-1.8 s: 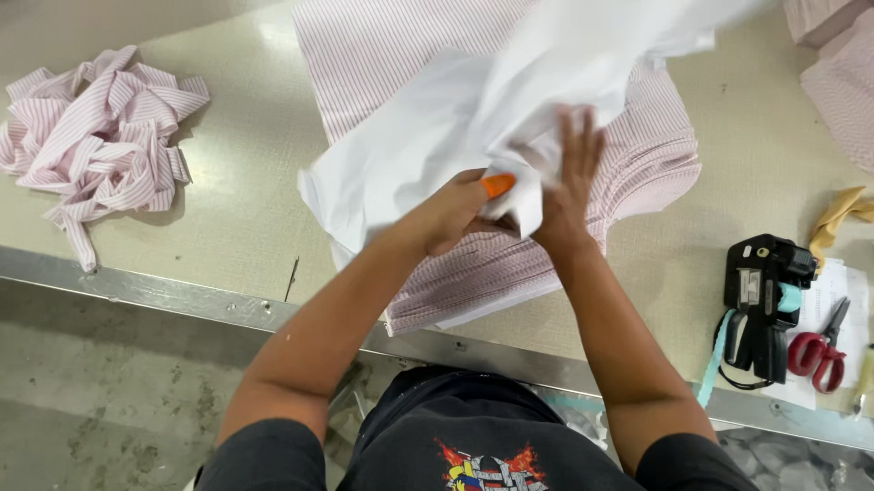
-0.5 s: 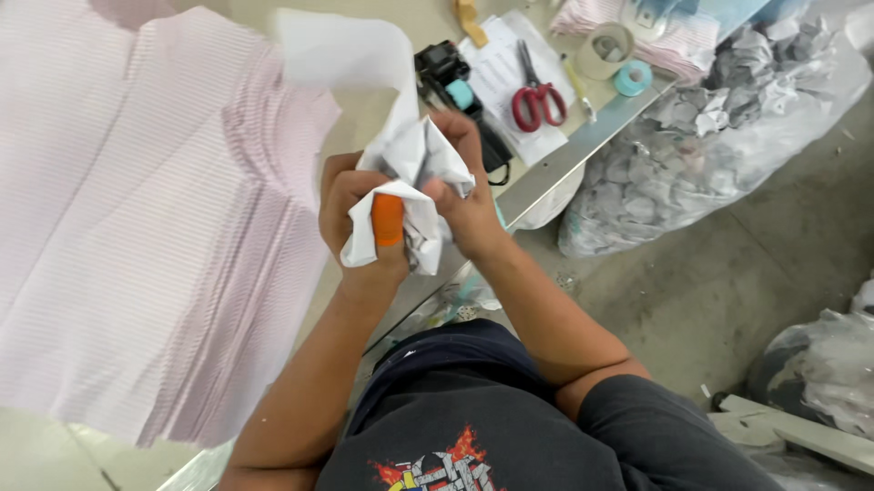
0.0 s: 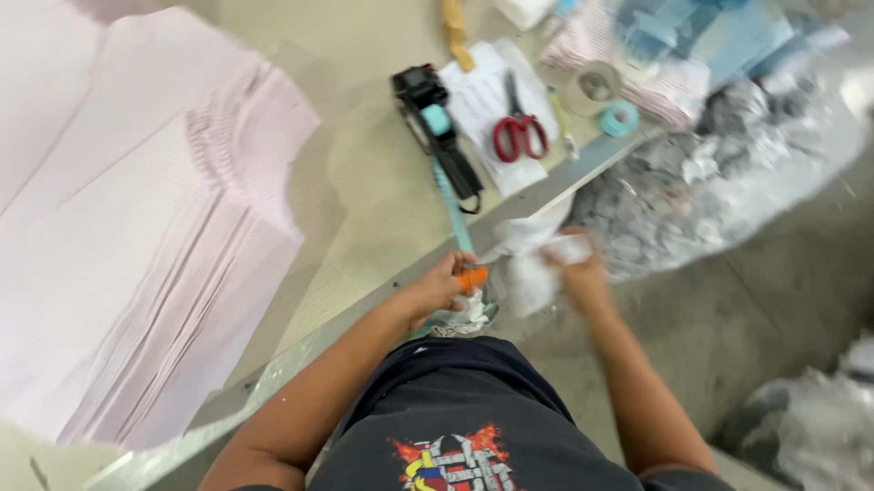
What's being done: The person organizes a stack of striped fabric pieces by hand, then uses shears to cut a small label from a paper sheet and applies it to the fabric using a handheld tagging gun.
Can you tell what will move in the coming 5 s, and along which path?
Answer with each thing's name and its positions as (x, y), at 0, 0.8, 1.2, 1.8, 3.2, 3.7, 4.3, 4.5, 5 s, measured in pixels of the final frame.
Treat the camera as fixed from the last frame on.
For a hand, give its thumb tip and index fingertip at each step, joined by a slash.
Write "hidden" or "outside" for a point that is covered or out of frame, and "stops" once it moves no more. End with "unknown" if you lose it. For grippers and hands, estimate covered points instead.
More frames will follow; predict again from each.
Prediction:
stack of pink striped fabric panels: (123, 218) (123, 218) (414, 149) (417, 137) (424, 149) (420, 148) (421, 145) (422, 141) (419, 120)
left hand: (473, 282)/(473, 262) (329, 240)/(324, 220) (318, 246)/(320, 232) (357, 249)/(353, 231) (301, 243)/(290, 212) (397, 298)/(403, 280) (341, 244)/(419, 240) (237, 261)/(303, 224) (290, 205)/(262, 163)
right hand: (537, 248)/(563, 233) (554, 225)/(560, 225) (498, 170)/(530, 152) (507, 146)/(514, 141) (542, 188)/(549, 177) (535, 179)/(526, 194) (525, 139)/(523, 140) (524, 170)/(521, 164) (623, 103)/(570, 109)

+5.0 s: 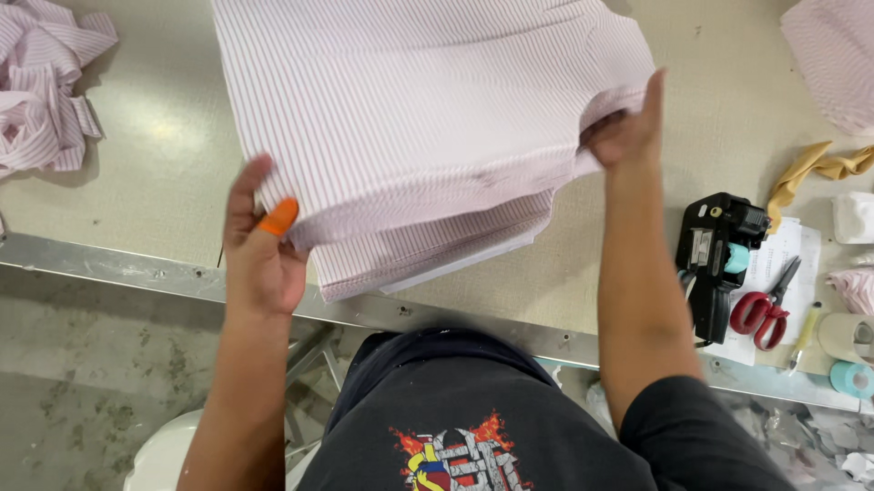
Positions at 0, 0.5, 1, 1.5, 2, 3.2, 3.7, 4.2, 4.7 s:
stack of pink striped fabric panels: (430, 102) (441, 127) (451, 127) (458, 129) (436, 94) (430, 82) (438, 97) (450, 91) (435, 106)
left hand: (295, 205)/(263, 163) (323, 259)/(313, 231) (336, 272)/(328, 244) unknown
right hand: (666, 68)/(604, 76) (612, 95)/(645, 90) (628, 100)/(657, 95) (579, 79)/(612, 33) (555, 228)/(561, 223) (600, 140)/(655, 112) (639, 131)/(645, 119) (789, 271)/(777, 269) (872, 217)/(853, 238)

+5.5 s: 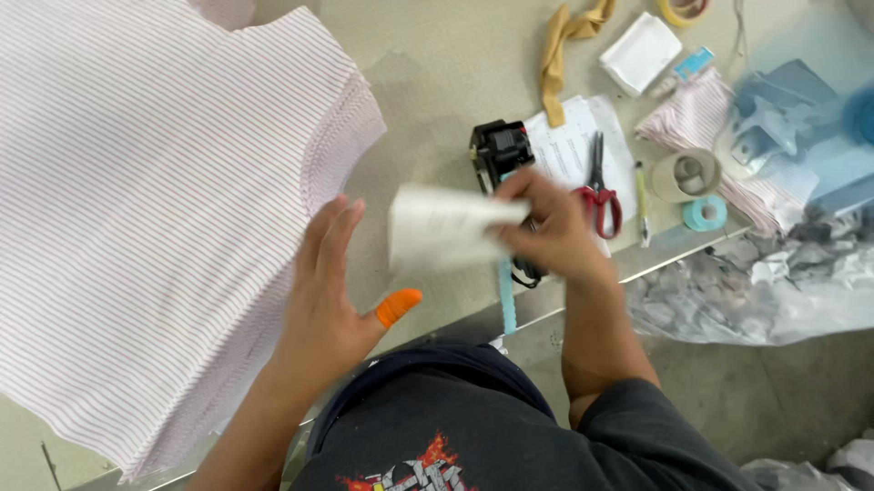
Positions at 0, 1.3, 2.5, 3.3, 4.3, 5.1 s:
small stack of white label sheets: (448, 228) (183, 303) (223, 298) (169, 315) (419, 266) (418, 271)
red-handled scissors: (597, 198) (386, 328) (328, 366) (328, 366) (489, 313) (486, 303)
left hand: (408, 290)/(369, 218) (184, 335)/(171, 305) (228, 367)/(229, 360) (133, 313)/(124, 277) (433, 317)/(432, 301) (419, 322)/(423, 322)
right hand: (500, 217)/(513, 191) (402, 342)/(410, 314) (244, 252)/(220, 237) (221, 256)/(205, 240) (486, 344)/(503, 321) (487, 326)/(498, 306)

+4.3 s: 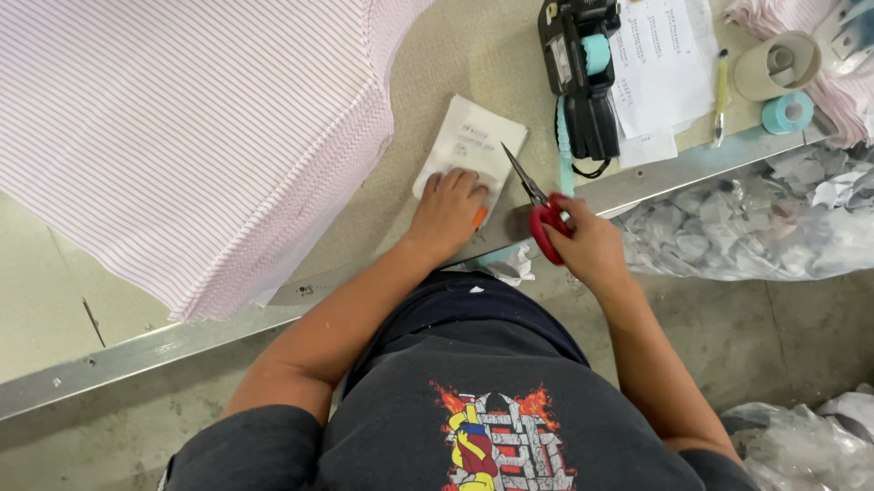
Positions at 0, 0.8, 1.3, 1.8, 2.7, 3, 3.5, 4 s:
red-handled scissors: (541, 209) (538, 199) (538, 200) (518, 244) (496, 235) (525, 240) (539, 227) (533, 248)
left hand: (482, 208)/(482, 192) (467, 213)/(471, 213) (467, 210)/(473, 210) (459, 191)/(466, 181) (464, 193)/(455, 171) (450, 153)/(456, 136) (476, 215)/(473, 218) (453, 198)/(470, 188)
right hand: (540, 235)/(557, 215) (540, 218)/(550, 202) (539, 219)/(551, 205) (525, 241)/(510, 267) (493, 227)/(490, 256) (527, 232)/(518, 266) (541, 214)/(531, 249) (535, 243)/(525, 271)

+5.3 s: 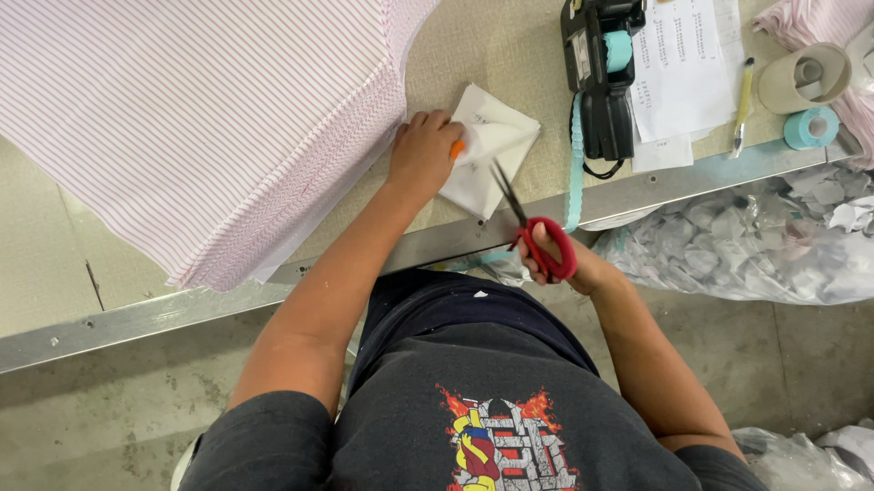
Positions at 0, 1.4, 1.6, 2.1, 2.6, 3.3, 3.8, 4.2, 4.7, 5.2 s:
red-handled scissors: (531, 230) (510, 233) (501, 226) (516, 234) (548, 223) (547, 224) (531, 244) (507, 227) (504, 224) (513, 228)
left hand: (451, 143)/(461, 129) (465, 177)/(466, 155) (472, 181)/(464, 153) (465, 158)/(472, 150) (492, 213)/(482, 209) (483, 200)/(475, 203) (467, 173)/(479, 171) (469, 174)/(463, 145) (476, 177)/(471, 154) (477, 167)/(479, 158)
right hand: (535, 219)/(520, 256) (521, 220)/(498, 259) (509, 209)/(490, 251) (524, 225)/(507, 260) (553, 210)/(537, 249) (553, 210)/(538, 247) (540, 236)/(521, 269) (519, 215)/(493, 254) (506, 213)/(496, 249) (520, 217)/(505, 253)

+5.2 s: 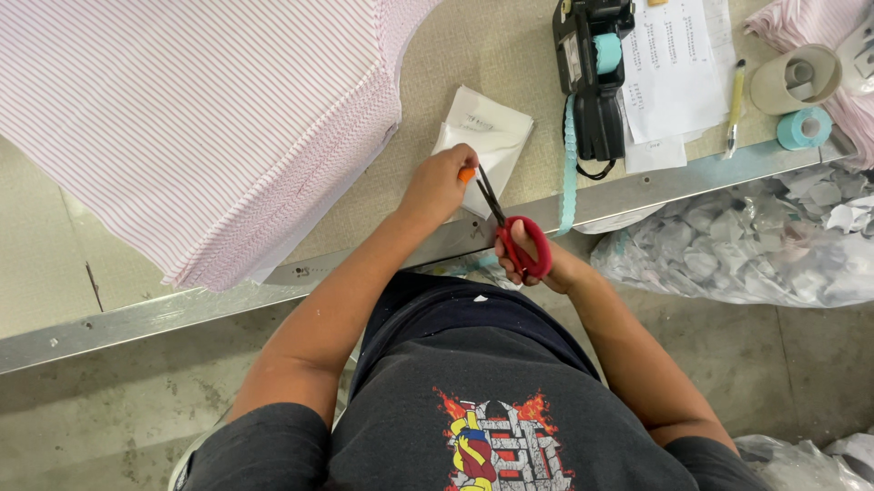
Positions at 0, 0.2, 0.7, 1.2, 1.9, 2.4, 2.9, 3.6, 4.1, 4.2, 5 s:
red-handled scissors: (508, 229) (532, 235) (537, 231) (536, 214) (536, 214) (524, 240) (499, 221) (532, 228) (542, 219) (542, 218) (509, 234)
left hand: (472, 170)/(474, 161) (458, 142)/(466, 125) (452, 142)/(467, 122) (478, 204)/(473, 203) (478, 203)/(474, 201) (469, 184)/(476, 172) (467, 178)/(460, 149) (453, 145)/(460, 131) (483, 200)/(475, 200) (483, 203)/(474, 201) (470, 186)/(467, 160)
right hand: (514, 219)/(501, 255) (536, 223)/(522, 260) (533, 225)/(529, 255) (529, 210)/(532, 241) (532, 207)/(533, 240) (533, 229)/(511, 268) (503, 209)/(489, 248) (536, 216)/(524, 254) (550, 203)/(533, 244) (550, 203)/(533, 244) (515, 224)/(496, 261)

